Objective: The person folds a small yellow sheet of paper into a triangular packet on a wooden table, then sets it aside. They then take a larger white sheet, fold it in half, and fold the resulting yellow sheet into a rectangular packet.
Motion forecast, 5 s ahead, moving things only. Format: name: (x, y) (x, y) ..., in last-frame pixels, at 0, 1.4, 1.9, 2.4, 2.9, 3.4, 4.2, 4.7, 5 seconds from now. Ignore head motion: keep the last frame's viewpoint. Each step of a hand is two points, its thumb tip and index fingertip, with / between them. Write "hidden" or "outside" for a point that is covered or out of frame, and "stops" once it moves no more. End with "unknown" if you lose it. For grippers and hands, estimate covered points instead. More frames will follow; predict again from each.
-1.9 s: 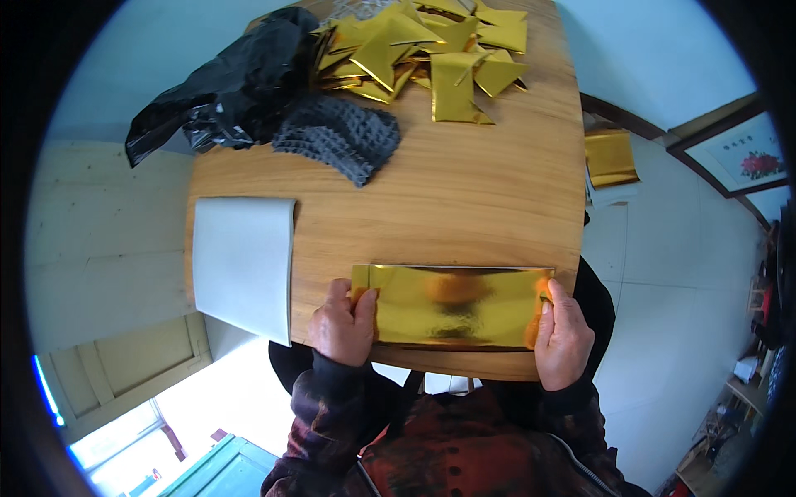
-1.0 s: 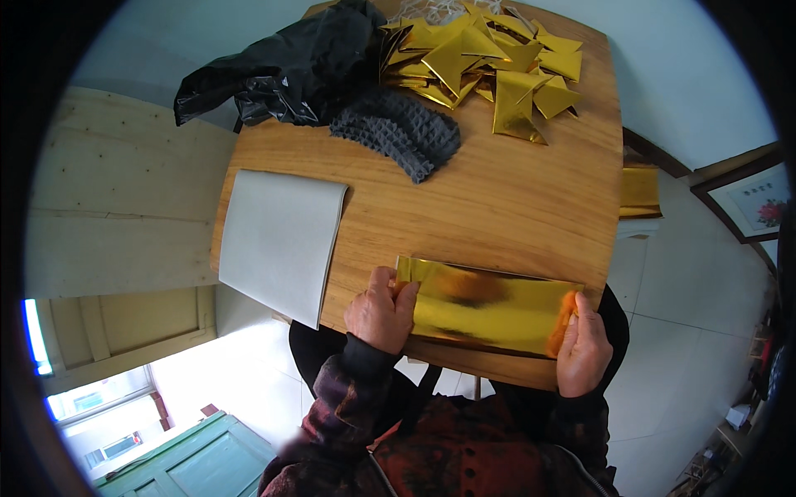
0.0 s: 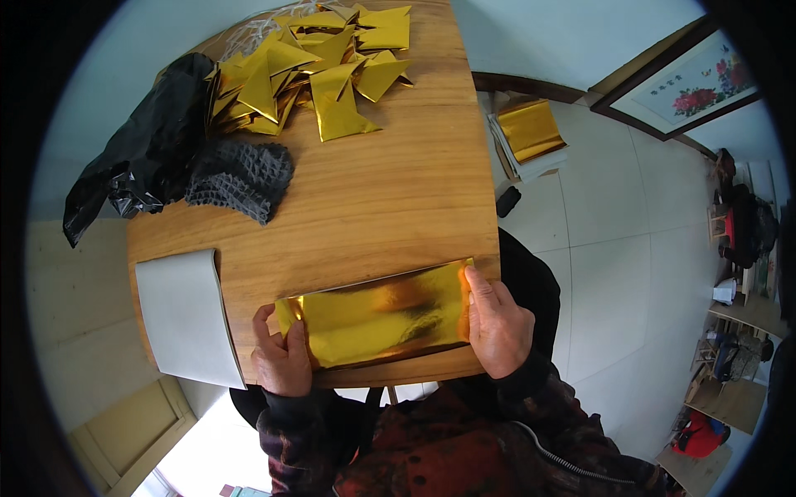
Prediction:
folded gold foil paper sheet: (379, 316) (370, 295) (374, 285) (379, 295) (390, 291) (386, 306) (374, 309) (370, 290) (375, 296)
left hand: (297, 324)/(273, 307) (296, 298)/(268, 274) (454, 343)/(428, 286) (390, 377)/(348, 345) (389, 324)/(342, 282) (383, 355)/(334, 315) (414, 379)/(403, 334) (420, 346)/(397, 298) (374, 334)/(352, 292)
right hand: (475, 300)/(472, 266) (447, 293)/(466, 243) (453, 292)/(469, 240) (454, 295)/(472, 244) (458, 296)/(474, 246) (462, 305)/(477, 256) (445, 307)/(465, 258) (440, 304)/(459, 254) (439, 306)/(460, 255)

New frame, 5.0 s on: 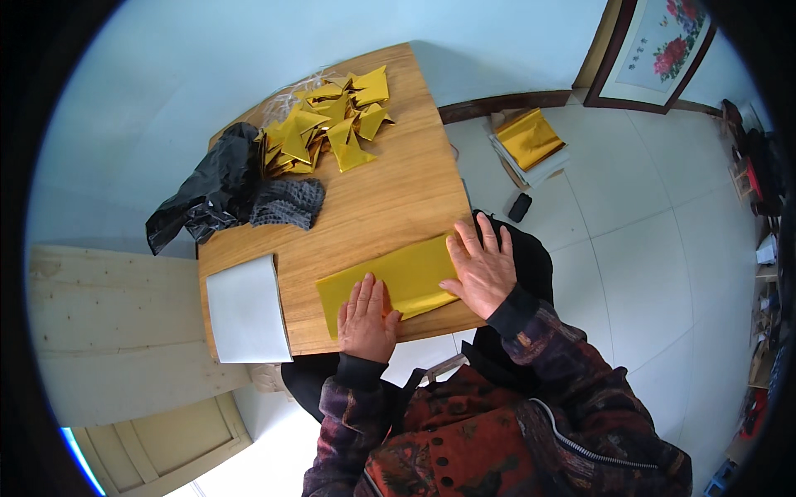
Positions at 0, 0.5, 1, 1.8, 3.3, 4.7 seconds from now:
folded gold foil paper sheet: (393, 280) (397, 281) (401, 275) (397, 279) (397, 291) (389, 306)
left hand: (397, 314)/(376, 280) (407, 307)/(382, 270) (392, 298)/(376, 262) (400, 310)/(378, 272) unknown
right hand: (447, 284)/(454, 239) (449, 283)/(457, 239) (351, 350)/(346, 296) (429, 346)/(436, 289) (436, 325)/(433, 263) (449, 328)/(447, 288)

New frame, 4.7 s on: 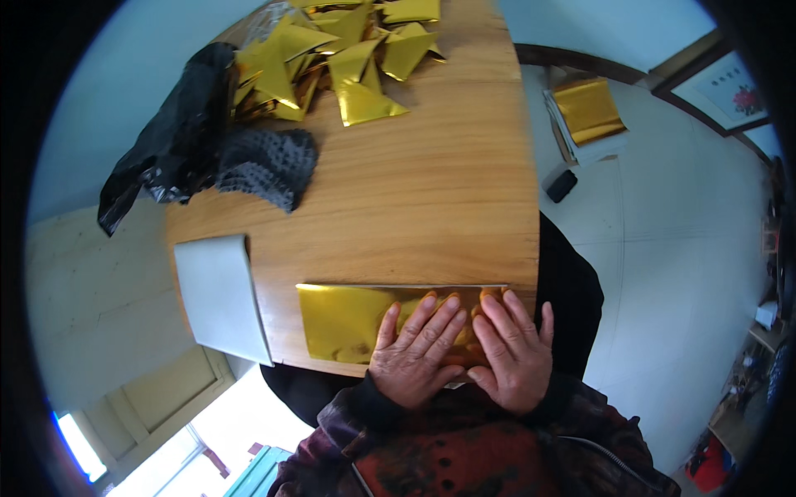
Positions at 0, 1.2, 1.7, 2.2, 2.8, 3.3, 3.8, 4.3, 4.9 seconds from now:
folded gold foil paper sheet: (396, 322) (390, 294) (390, 294) (390, 289) (383, 288) (392, 290) (400, 288) (389, 291) (400, 306)
left hand: (462, 367)/(458, 313) (446, 366)/(449, 333) (470, 361)/(478, 326) (467, 360)/(486, 331) (451, 326)/(435, 284) (347, 298)/(313, 261) (407, 319)/(377, 278) (444, 298)/(438, 254) (429, 325)/(423, 281)
right hand: (466, 368)/(475, 320) (461, 305)/(449, 260) (469, 293)/(449, 258) (467, 296)/(450, 258) (463, 311)/(455, 258) (465, 315)/(454, 262) (462, 317)/(455, 260) (449, 321)/(447, 261) (496, 326)/(517, 271)

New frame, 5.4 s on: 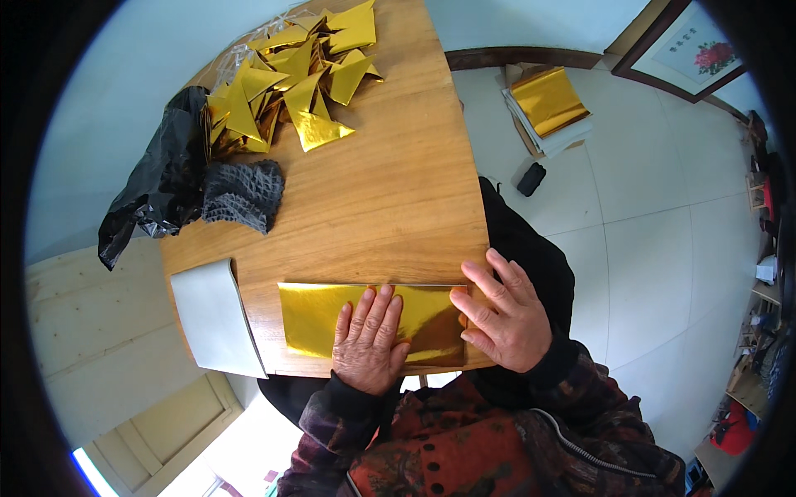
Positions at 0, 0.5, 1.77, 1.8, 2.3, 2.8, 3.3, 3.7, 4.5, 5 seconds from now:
folded gold foil paper sheet: (376, 322) (370, 323) (367, 302) (365, 301) (378, 303) (373, 312) (373, 308) (369, 309) (360, 306) (356, 306)
left hand: (406, 344)/(394, 297) (427, 364)/(437, 324) (457, 329)/(437, 284) (457, 328)/(435, 283) (343, 308)/(296, 277) (443, 360)/(430, 315) (442, 350)/(446, 324) (436, 351)/(443, 331) (398, 334)/(396, 330) (388, 309)/(381, 315)
right hand: (468, 334)/(459, 296) (467, 339)/(459, 303) (463, 343)/(466, 276) (462, 343)/(466, 277) (468, 346)/(466, 280) (462, 352)/(460, 287) (463, 334)/(461, 286) (482, 314)/(469, 287) (472, 296)/(470, 293) (466, 295)/(478, 293)

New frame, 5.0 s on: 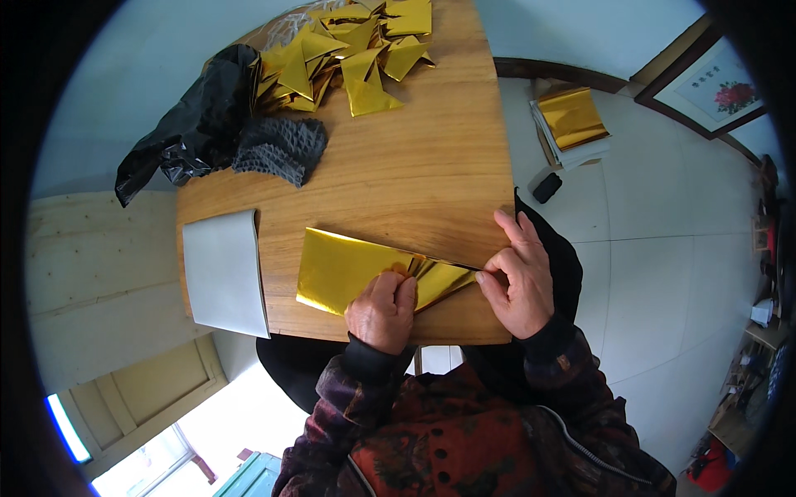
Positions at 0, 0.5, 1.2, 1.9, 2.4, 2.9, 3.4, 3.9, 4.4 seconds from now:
folded gold foil paper sheet: (377, 271) (374, 270) (379, 272) (377, 273) (373, 271) (369, 267) (369, 258) stops
left hand: (408, 279)/(400, 284) (407, 278)/(397, 285) (400, 277)/(392, 284) (404, 278)/(394, 284) (408, 278)/(396, 282) (401, 292)/(395, 290) (419, 328)/(408, 293) (402, 311)/(397, 300) (400, 302)/(396, 299)
right hand: (484, 274)/(497, 272) (484, 274)/(499, 274) (411, 341)/(413, 279) (416, 340)/(420, 280) (420, 342)/(420, 278) (426, 329)/(407, 285) (431, 316)/(411, 278) stops

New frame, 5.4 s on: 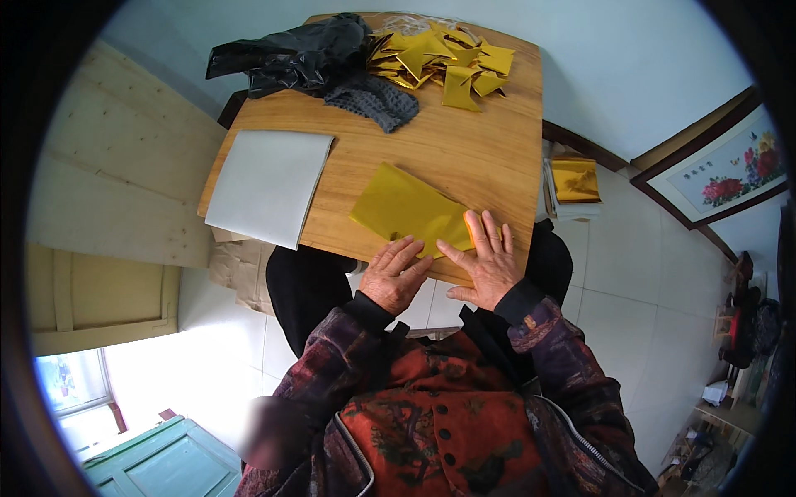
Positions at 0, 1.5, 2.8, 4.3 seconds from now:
folded gold foil paper sheet: (412, 215) (420, 215) (423, 211) (424, 229)
left hand: (422, 276)/(431, 258) (427, 285)/(438, 255) (420, 269)/(430, 242) (445, 229)/(463, 212)
right hand: (448, 293)/(440, 244) (476, 281)/(498, 233) (444, 295)/(451, 250) (458, 276)/(460, 239)

